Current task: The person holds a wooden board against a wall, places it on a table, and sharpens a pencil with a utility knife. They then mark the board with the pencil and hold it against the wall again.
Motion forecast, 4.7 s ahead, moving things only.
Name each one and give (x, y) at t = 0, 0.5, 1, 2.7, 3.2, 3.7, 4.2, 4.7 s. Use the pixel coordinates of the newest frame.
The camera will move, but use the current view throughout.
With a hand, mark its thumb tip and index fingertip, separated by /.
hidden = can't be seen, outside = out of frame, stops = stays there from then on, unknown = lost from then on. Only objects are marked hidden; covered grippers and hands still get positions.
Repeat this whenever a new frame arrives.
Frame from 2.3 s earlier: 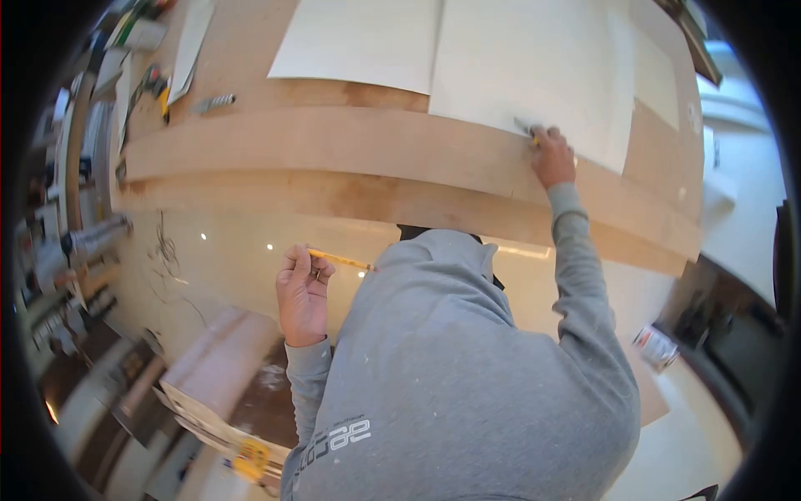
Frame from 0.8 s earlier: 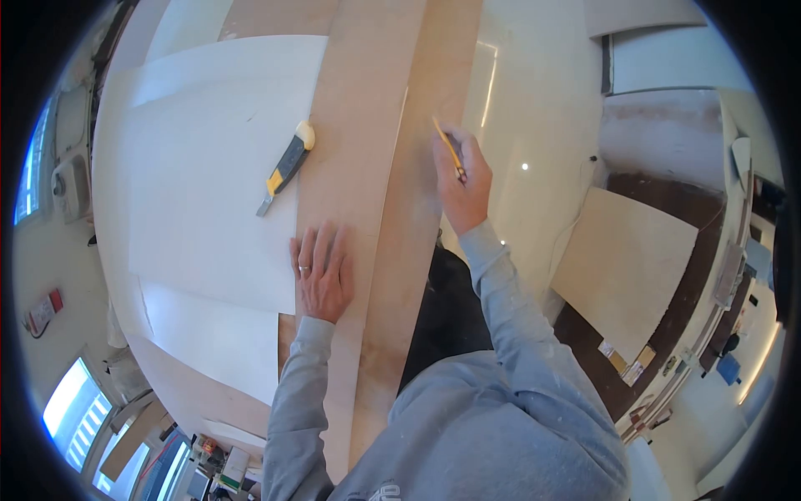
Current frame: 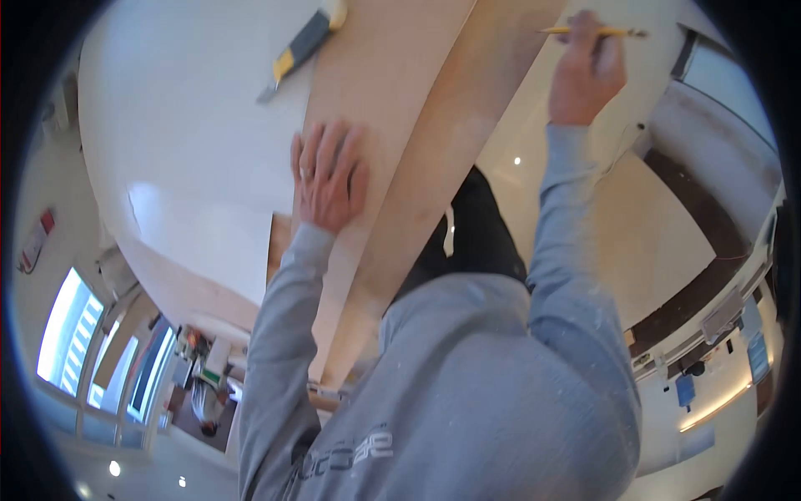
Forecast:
yellow pencil: (593, 31) (524, 119) (611, 154) hidden hidden hidden outside outside
long curved wooden board: (379, 75) (379, 75) (379, 75) hidden hidden hidden (380, 74) (366, 105)
right hand: (572, 17)/(573, 21) (506, 104)/(513, 89) (589, 144)/(597, 111) unknown

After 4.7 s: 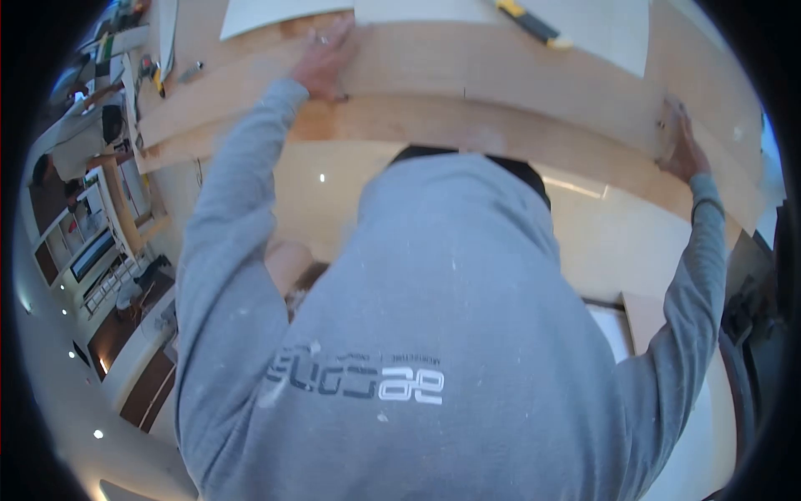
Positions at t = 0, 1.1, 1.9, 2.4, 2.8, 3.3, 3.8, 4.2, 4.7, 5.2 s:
yellow pencil: (662, 124) (664, 121) (665, 120) (665, 120) (689, 142) (633, 206) (597, 160) (594, 153) (589, 146) (573, 136)
long curved wooden board: (466, 61) (468, 61) (470, 64) (471, 65) (493, 69) (498, 60) stops
left hand: (342, 92)/(369, 27) (336, 99)/(376, 23) (335, 99)/(377, 21) (336, 98)/(376, 23) (342, 91)/(381, 24) (394, 62)/(417, 38) (429, 70)/(457, 65) stops
right hand: (665, 160)/(672, 100) (666, 158)/(670, 98) (658, 159)/(675, 103) (667, 156)/(673, 100) (675, 167)/(698, 139) (629, 199)/(621, 192) (591, 155)/(603, 156) (586, 148)/(602, 149) (575, 140)/(602, 145) (559, 128)/(585, 136)

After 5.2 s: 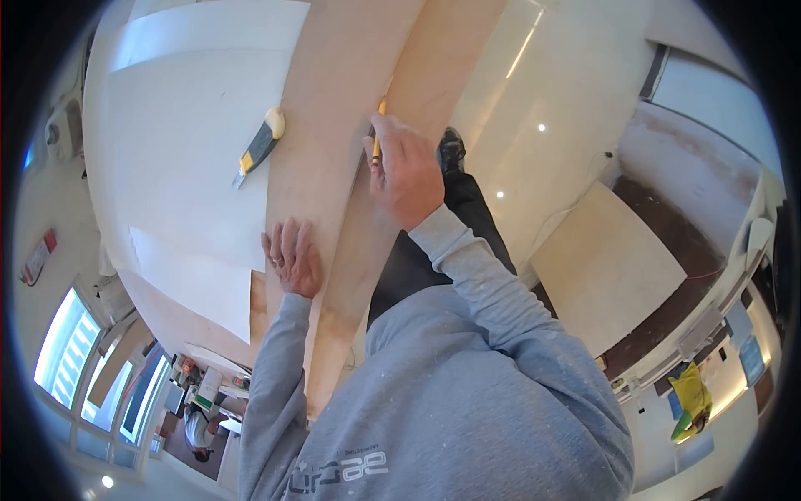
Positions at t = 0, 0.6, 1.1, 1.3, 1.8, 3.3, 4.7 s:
yellow pencil: (379, 132) (351, 220) (343, 279) (342, 287) (336, 312) (412, 113) (355, 253)
right hand: (370, 149)/(378, 117) (343, 222)/(348, 205) (336, 282)/(339, 267) (336, 292)/(338, 276) (331, 315)/(332, 304) (400, 109)/(404, 97) (345, 249)/(347, 238)

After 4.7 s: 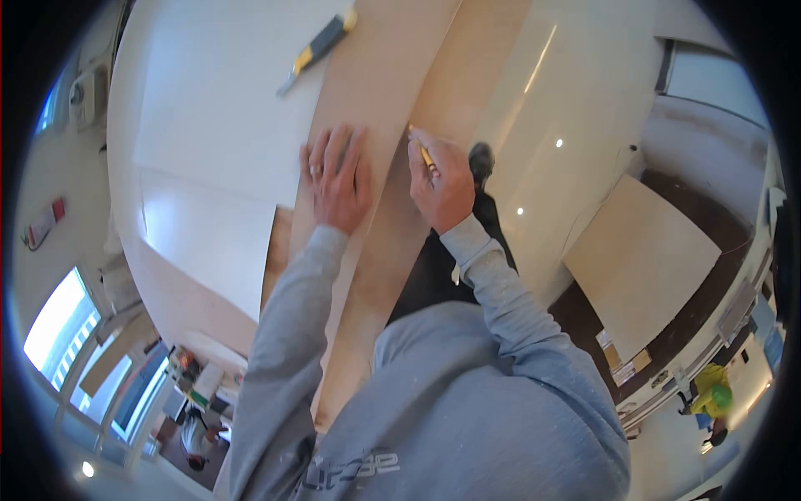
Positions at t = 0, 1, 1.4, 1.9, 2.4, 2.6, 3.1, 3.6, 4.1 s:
yellow pencil: (424, 154) hidden hidden (613, 362) hidden hidden hidden hidden hidden
left hand: (362, 162)/(360, 132) (362, 158)/(360, 129) (365, 158)/(363, 128) (368, 189)/(366, 162) (396, 343)/(399, 333) (433, 349)/(430, 339) (490, 352)/(484, 344) (410, 323)/(402, 309) (420, 331)/(413, 318)
right hand: (412, 149)/(416, 134) (374, 275)/(371, 258) (532, 308)/(538, 297) (601, 355)/(602, 352) unknown

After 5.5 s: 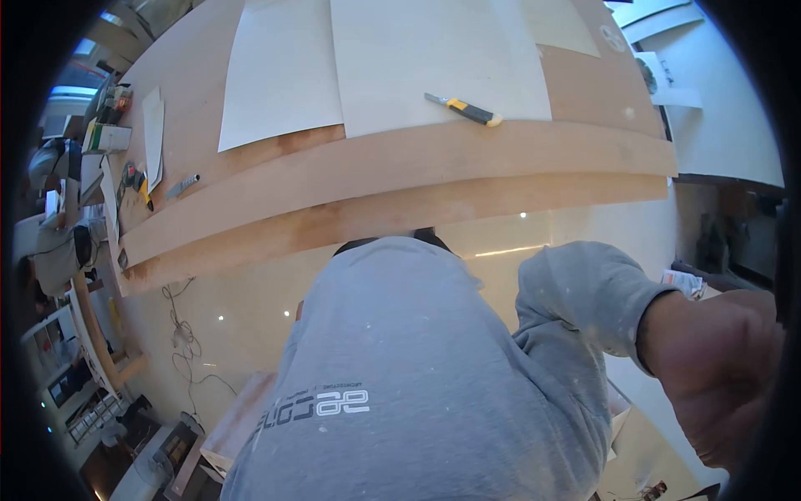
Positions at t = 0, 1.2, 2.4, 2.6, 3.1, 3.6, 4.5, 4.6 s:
left hand: (308, 292)/(306, 283) (299, 269)/(300, 260) (312, 289)/(313, 280) (315, 305)/(318, 303) (311, 299)/(313, 296) (306, 295)/(308, 292) (304, 293)/(307, 289) (301, 291)/(304, 285)

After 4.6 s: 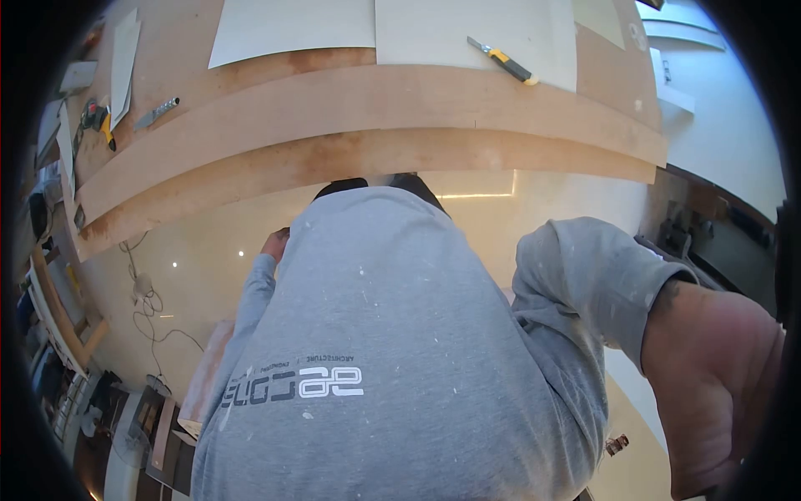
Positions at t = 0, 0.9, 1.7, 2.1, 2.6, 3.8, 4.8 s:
left hand: (291, 231)/(292, 225) (281, 225)/(284, 218) (295, 230)/(299, 228) (329, 191)/(325, 178) (369, 131)/(388, 64) (390, 129)/(361, 123) (393, 129)/(362, 129)

